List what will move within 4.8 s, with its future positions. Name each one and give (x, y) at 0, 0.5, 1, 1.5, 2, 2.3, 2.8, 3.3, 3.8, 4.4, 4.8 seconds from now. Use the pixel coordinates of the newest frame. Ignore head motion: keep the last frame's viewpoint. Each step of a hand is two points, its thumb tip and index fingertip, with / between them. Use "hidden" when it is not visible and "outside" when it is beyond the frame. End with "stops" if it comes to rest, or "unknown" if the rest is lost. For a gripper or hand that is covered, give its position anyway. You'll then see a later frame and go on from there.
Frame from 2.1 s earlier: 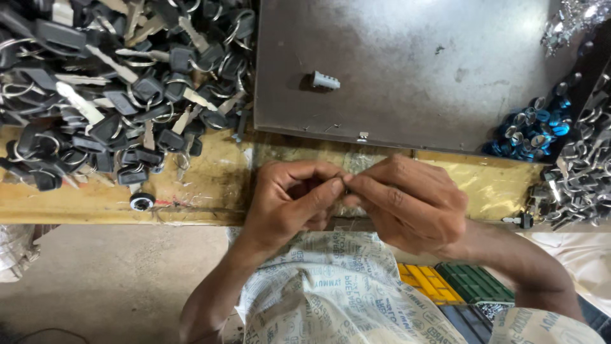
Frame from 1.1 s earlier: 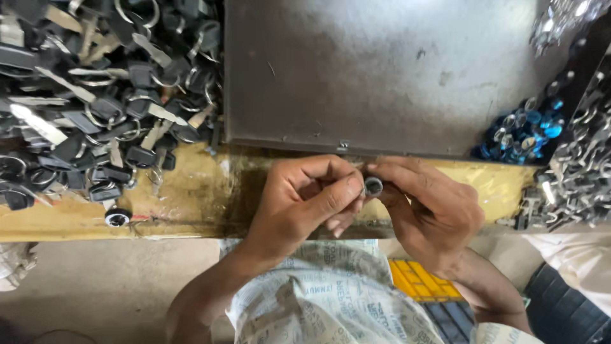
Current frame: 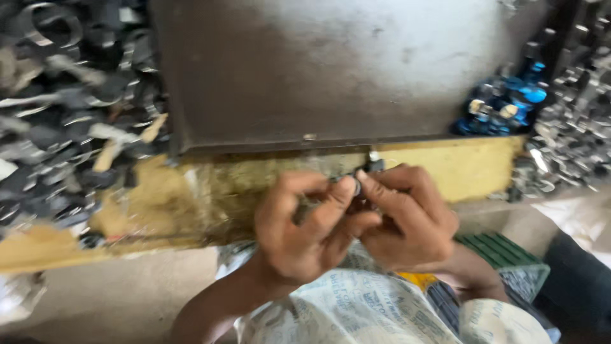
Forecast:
grey lock cylinder: (352, 185) (318, 189) (318, 188) (334, 191) (334, 234) (359, 240) (312, 188) (316, 197) (322, 217) (340, 212) hidden
blue lock cap: hidden hidden (443, 58) (394, 145) (343, 235) (363, 238) (315, 185) (320, 195) (326, 217) (357, 210) hidden
black keys on a ring with attached lock cylinder: (374, 164) (374, 164) (374, 164) (374, 164) (374, 164) (374, 164) (353, 184) (358, 202) (360, 230) hidden hidden
left hand: (362, 207)/(343, 183) (317, 185)/(315, 179) (315, 183)/(313, 177) (331, 195)/(330, 185) (338, 235)/(329, 209) (378, 246)/(386, 232) (312, 193)/(315, 177) (320, 198)/(327, 184) (324, 217)/(328, 203) (310, 199)/(317, 182) (294, 197)/(294, 180)
right hand: (345, 185)/(361, 172) (530, 78)/(534, 81) (470, 78)/(460, 62) (424, 114)/(410, 88) (341, 273)/(348, 223) (359, 239)/(367, 236) (360, 186)/(370, 170) (361, 209)/(364, 210) (350, 213)/(353, 218) (371, 229)/(381, 217) (475, 115)/(494, 44)

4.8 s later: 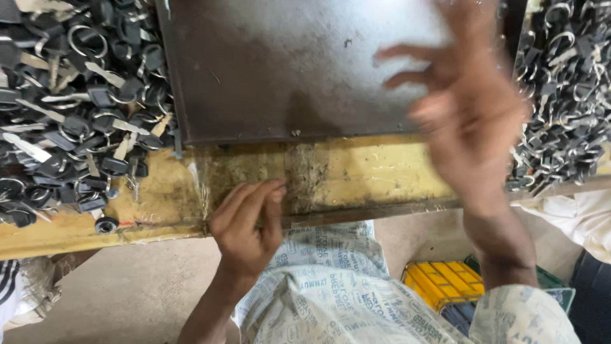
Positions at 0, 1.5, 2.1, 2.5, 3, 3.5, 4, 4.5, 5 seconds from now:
left hand: (281, 188)/(283, 175) (198, 85)/(202, 67) (199, 81)/(192, 91) (214, 85)/(204, 66) (201, 93)/(199, 79) (215, 81)/(205, 76) (209, 81)/(203, 86) (213, 83)/(207, 87) (148, 156)/(165, 185)
right hand: (417, 101)/(424, 45) (330, 123)/(314, 117) (382, 57)/(374, 48) outside outside outside unknown

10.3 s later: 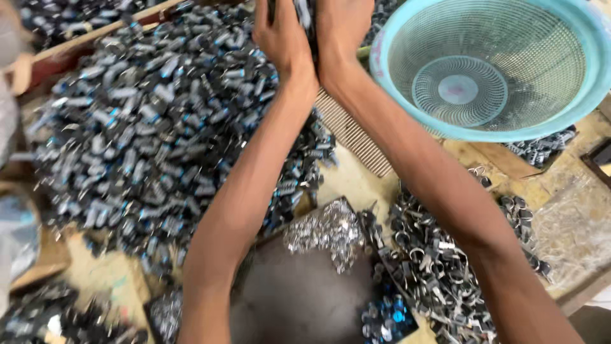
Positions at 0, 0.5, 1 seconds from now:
handful of grey lock cylinders: hidden (260, 294) outside

